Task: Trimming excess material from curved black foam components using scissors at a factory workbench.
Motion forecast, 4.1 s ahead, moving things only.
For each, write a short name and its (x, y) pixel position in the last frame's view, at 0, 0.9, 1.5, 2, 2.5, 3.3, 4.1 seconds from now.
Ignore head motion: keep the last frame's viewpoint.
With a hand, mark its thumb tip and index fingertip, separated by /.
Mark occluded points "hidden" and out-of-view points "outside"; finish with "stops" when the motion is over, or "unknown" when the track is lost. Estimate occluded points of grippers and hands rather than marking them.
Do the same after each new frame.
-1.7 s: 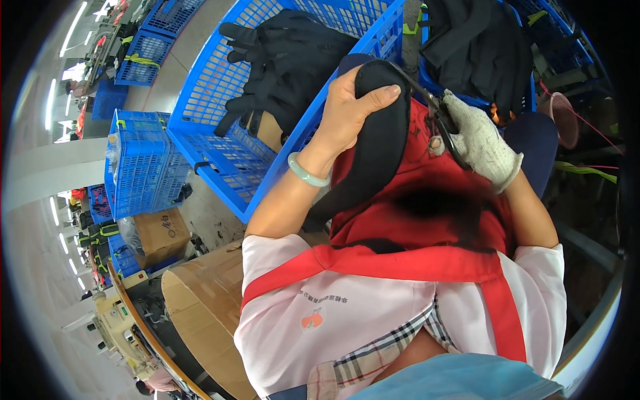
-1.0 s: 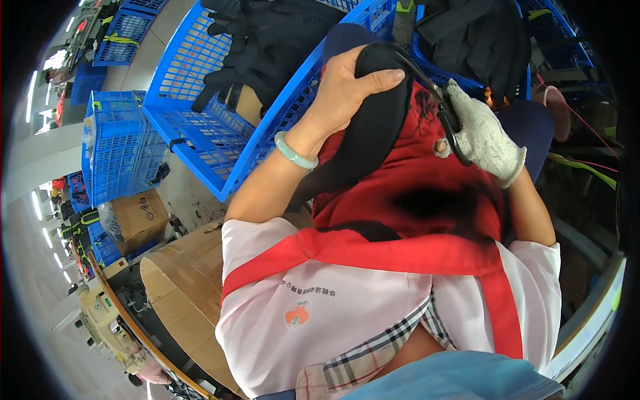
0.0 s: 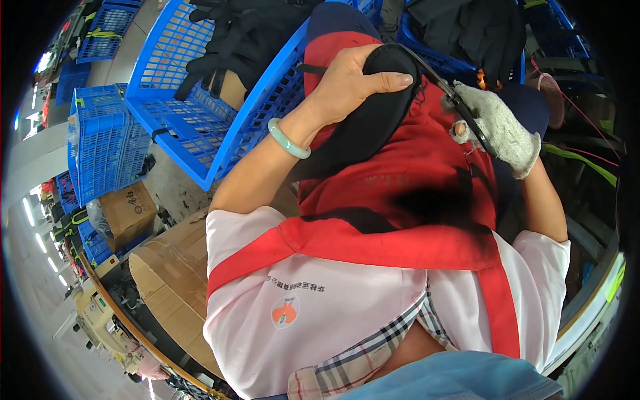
metal scissors with black handles: (452, 96) (489, 107) (490, 100) (484, 85) (472, 82) (457, 42) (385, 60)
curved black foam strap: (368, 125) (388, 143) (393, 151) (396, 145) (388, 137) (367, 124) (348, 95)
left hand: (408, 81)/(409, 73) (441, 119)/(447, 104) (449, 137)/(461, 120) (441, 130)/(450, 113) (436, 119)/(446, 99) (399, 75)/(401, 65) (326, 18)/(329, 14)
right hand: (451, 125)/(457, 115) (505, 116)/(483, 95) (502, 136)/(507, 97) (497, 108)/(507, 81) (485, 118)/(489, 68) (465, 78)/(467, 40) (392, 70)/(387, 70)

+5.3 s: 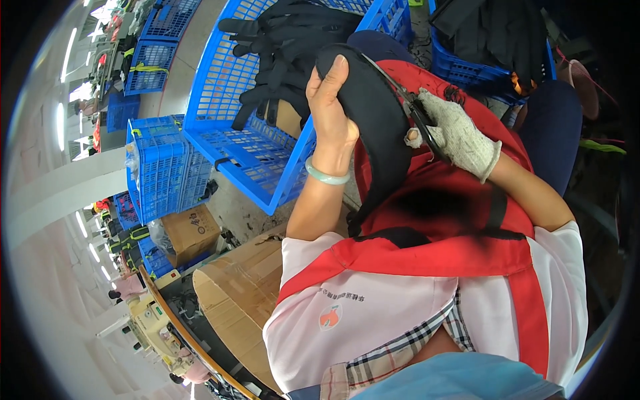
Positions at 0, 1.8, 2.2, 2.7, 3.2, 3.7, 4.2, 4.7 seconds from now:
metal scissors with black handles: (410, 100) (499, 10) (471, 56) (439, 78) (456, 108) (452, 115) (446, 109) (445, 111)
curved black foam strap: (380, 125) (437, 63) (327, 74) (328, 47) (325, 54) (330, 54) (339, 57) (327, 57)
left hand: (343, 60)/(345, 54) (438, 122)/(441, 105) (395, 77)/(379, 57) (401, 81)/(381, 60) (388, 88)/(380, 66) (397, 93)/(384, 71) (405, 102)/(390, 75) (382, 90)/(373, 71)
right hand: (403, 143)/(415, 106) (464, 37)/(451, 18) (440, 86)/(433, 83) (415, 109)/(421, 76) (462, 150)/(465, 106) (457, 155)/(468, 129) (445, 146)/(456, 122) (446, 155)/(450, 118)

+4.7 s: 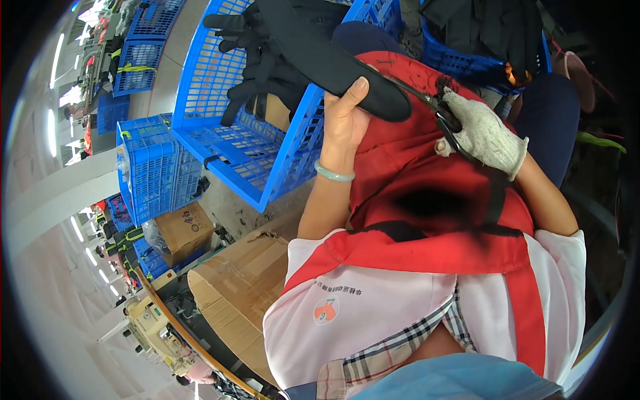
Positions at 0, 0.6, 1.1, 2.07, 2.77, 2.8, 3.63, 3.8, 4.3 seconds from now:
metal scissors with black handles: (435, 104) (424, 106) (429, 109) (423, 98) (436, 88) (440, 83) (436, 90) (427, 96) (461, 62)
curved black foam strap: (310, 52) (322, 60) (322, 61) (341, 61) (348, 62) (349, 61) (372, 95) (366, 88) (380, 72)
left hand: (368, 84)/(359, 65) (391, 102)/(376, 78) (387, 98)/(372, 76) (367, 84)/(365, 68) (385, 88)/(379, 70) (382, 89)/(377, 70) (362, 89)/(356, 70) (370, 92)/(363, 72) (380, 68)/(377, 55)
right hand: (436, 150)/(441, 110) (430, 151)/(437, 108) (431, 138)/(437, 120) (427, 120)/(428, 94) (432, 106)/(431, 99) (434, 104)/(432, 102) (441, 117)/(439, 91) (445, 126)/(439, 90) (465, 75)/(451, 75)

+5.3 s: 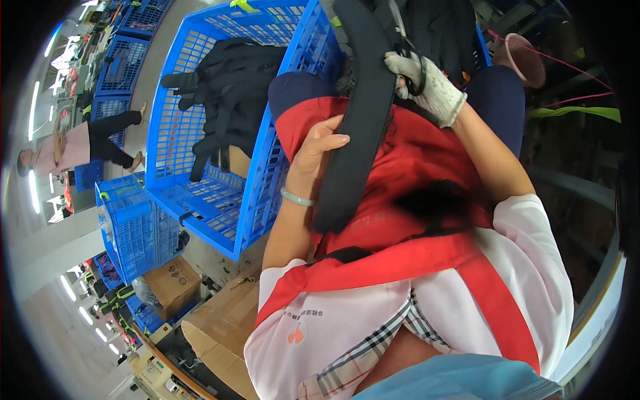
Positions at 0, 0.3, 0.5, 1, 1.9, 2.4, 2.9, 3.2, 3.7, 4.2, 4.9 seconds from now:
metal scissors with black handles: (403, 42) (413, 56) (394, 70) (399, 55) (428, 0) (403, 14) (394, 24) (365, 60) (347, 65) (353, 90) (362, 102)
curved black foam strap: (370, 100) (344, 85) (334, 76) (365, 35) (397, 25) outside hidden hidden hidden hidden hidden
curved black foam strap: hidden hidden hidden hidden hidden hidden hidden (298, 134) (229, 105) (293, 103) (295, 107)
left hand: (342, 132)/(364, 120) (339, 108)/(345, 84) (332, 95)/(335, 70) (345, 83)/(345, 66) (383, 53)/(371, 40) (398, 47)/(396, 37) (278, 153)/(270, 156) (286, 147)/(289, 150) (253, 133)/(260, 138) (326, 118)/(324, 106) (341, 135)/(332, 118)
right hand: (391, 58)/(384, 64) (396, 69)/(391, 74) (381, 103)/(378, 94) (385, 84)/(384, 67) (416, 9)/(428, 11) (408, 16)/(408, 8) (385, 43)/(386, 38) (356, 72)/(357, 62) (347, 72)/(337, 83) (347, 130)/(346, 116) (355, 132)/(353, 116)

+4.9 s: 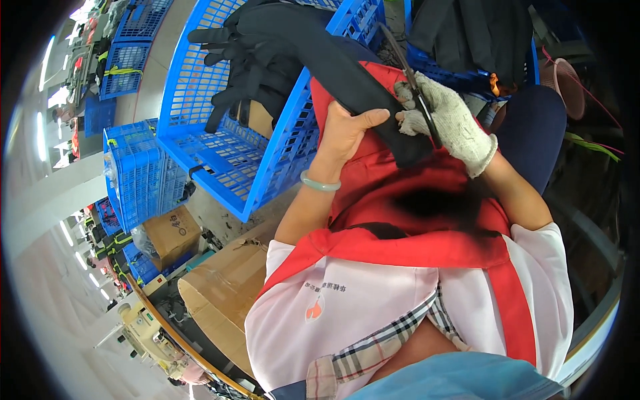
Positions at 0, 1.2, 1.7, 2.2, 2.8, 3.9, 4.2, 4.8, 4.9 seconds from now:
metal scissors with black handles: (414, 86) (425, 132) (421, 133) (413, 127) (410, 126) (403, 123) (405, 112) stops
curved black foam strap: (340, 75) (316, 82) (320, 83) (318, 82) (323, 87) (316, 86) (311, 82) (308, 85) (313, 83)
left hand: (385, 115)/(378, 95) (377, 120)/(368, 99) (382, 124)/(372, 104) (369, 118)/(361, 102) (377, 127)/(372, 113) (347, 115)/(347, 97) (355, 112)/(348, 94) (346, 103)/(337, 88) (347, 101)/(337, 87)
right hand: (401, 116)/(400, 98) (425, 176)/(432, 138) (420, 160)/(426, 143) (411, 167)/(421, 124) (411, 155)/(423, 127) (407, 157)/(414, 121) (416, 135)/(415, 101) (419, 132)/(424, 113) (419, 132)/(426, 116)

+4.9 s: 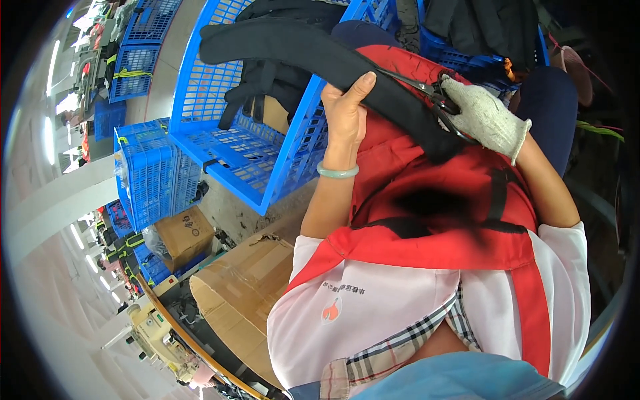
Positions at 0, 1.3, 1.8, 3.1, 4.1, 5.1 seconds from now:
metal scissors with black handles: (431, 91) (418, 76) (420, 101) (416, 92) (415, 76) (424, 71)
curved black foam strap: (337, 60) (347, 59) (333, 61) (332, 57) (332, 53) (334, 41)
left hand: (372, 77)/(362, 64) (391, 90)/(385, 73) (356, 77)/(350, 63) (376, 86)/(369, 67) (379, 75)/(369, 57) (376, 57)/(365, 41)
right hand: (444, 112)/(450, 95) (429, 98)/(431, 75) (428, 128)/(429, 108) (415, 131)/(424, 89) (412, 117)/(424, 76) (421, 110)/(434, 78)

